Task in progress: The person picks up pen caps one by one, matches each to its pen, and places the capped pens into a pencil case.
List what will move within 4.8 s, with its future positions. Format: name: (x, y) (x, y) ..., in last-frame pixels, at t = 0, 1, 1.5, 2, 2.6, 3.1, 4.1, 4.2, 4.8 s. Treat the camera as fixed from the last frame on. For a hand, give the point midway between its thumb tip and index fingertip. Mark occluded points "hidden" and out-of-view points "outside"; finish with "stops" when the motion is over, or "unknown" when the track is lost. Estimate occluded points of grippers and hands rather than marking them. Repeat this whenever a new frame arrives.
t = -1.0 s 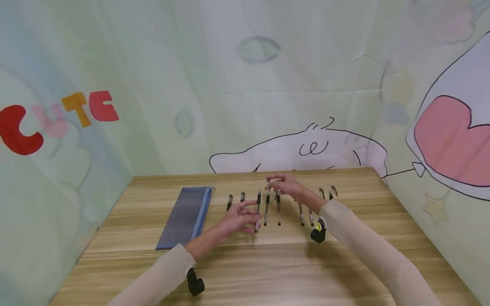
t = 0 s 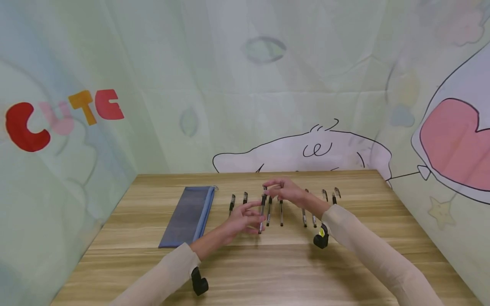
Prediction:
right hand: (255, 187) (254, 193) (256, 196) (256, 195) (257, 189) (264, 192) (281, 196) stops

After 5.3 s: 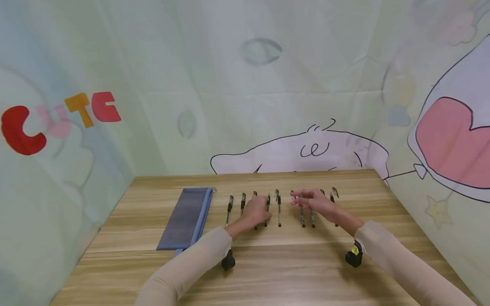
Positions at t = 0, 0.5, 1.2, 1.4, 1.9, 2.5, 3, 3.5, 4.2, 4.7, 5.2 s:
black gel pen: (267, 209) (264, 208) (255, 212) (255, 214) (255, 215) (256, 219) (255, 218) (254, 214) (263, 209) (268, 211) (269, 212)
clear pen cap with black clip: (277, 193) (277, 193) (277, 193) (277, 193) (277, 193) (274, 193) (272, 193) (272, 189) (280, 183) (277, 184) (273, 185)
left hand: (260, 208) (255, 202) (246, 209) (246, 210) (247, 212) (249, 214) (247, 214) (247, 211) (255, 205) (260, 207) (261, 207)
right hand: (284, 196) (284, 195) (278, 186) (275, 185) (270, 186) (264, 190) (262, 190) (262, 188) (269, 180) (266, 181) (264, 182)

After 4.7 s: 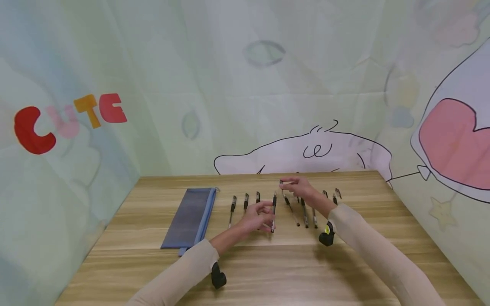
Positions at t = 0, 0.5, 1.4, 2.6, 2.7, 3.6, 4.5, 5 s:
clear pen cap with black clip: (282, 185) (278, 187) (277, 190) (275, 188) (274, 187) (270, 191) (271, 195) (272, 195)
right hand: (271, 183) (269, 184) (267, 188) (265, 187) (265, 187) (279, 191) (287, 193) (293, 194)

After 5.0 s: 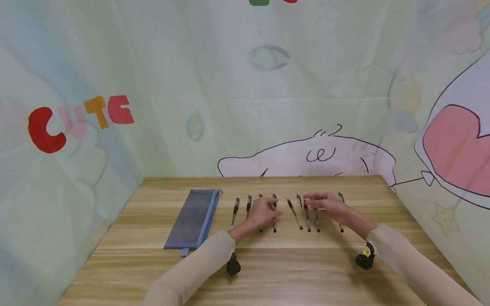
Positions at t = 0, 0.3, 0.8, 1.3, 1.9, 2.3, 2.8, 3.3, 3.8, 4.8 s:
black gel pen: (295, 213) (295, 213) (295, 214) (293, 216) (285, 215) (275, 214) (274, 213) (274, 214) (275, 215) (281, 217)
clear pen cap with black clip: (299, 200) (299, 200) (299, 200) (299, 200) (299, 200) (299, 200) (299, 200) (298, 198) (296, 196) (286, 188)
left hand: (271, 207) (281, 208) (287, 211) (285, 210) (276, 211) (265, 209) (266, 209) (265, 209) (265, 211) (272, 212)
right hand: (296, 197) (300, 198) (303, 200) (303, 200) (300, 198) (299, 197) (294, 193) (289, 195) (282, 194) (275, 184)

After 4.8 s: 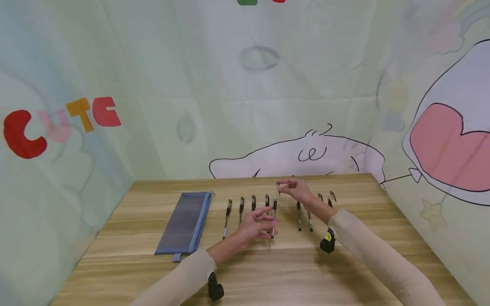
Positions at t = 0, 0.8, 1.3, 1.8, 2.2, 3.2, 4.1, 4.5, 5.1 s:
clear pen cap with black clip: (279, 188) (276, 190) (273, 195) (273, 195) (274, 196) (277, 196) stops
left hand: (265, 213) (265, 213) (264, 212) (263, 214) (264, 213) (269, 211) (274, 212) (276, 209) (289, 208)
right hand: (268, 185) (266, 186) (264, 192) (263, 195) (265, 194) (279, 194) (293, 196) (296, 197) (302, 197)

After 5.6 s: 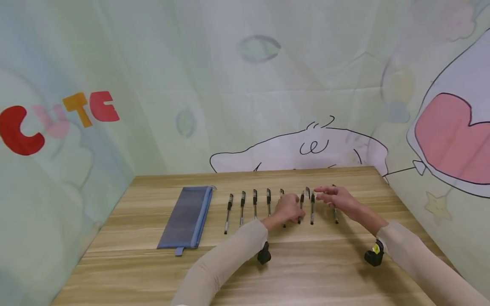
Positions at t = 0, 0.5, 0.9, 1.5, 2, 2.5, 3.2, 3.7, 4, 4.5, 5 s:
black gel pen: (301, 207) (297, 205) (280, 204) (267, 206) (266, 207) (268, 211) (270, 214) (275, 212) stops
clear pen cap with black clip: (308, 191) (308, 191) (308, 191) (308, 191) (308, 191) (305, 190) (298, 179) (283, 182) (279, 185) (276, 190) (275, 189)
left hand: (292, 208) (288, 204) (272, 205) (258, 207) (257, 207) (260, 210) (262, 212) (266, 212) stops
right hand: (306, 192) (305, 192) (306, 192) (306, 188) (300, 185) (295, 187) (287, 176) (272, 179) (270, 181) (267, 187) (266, 189)

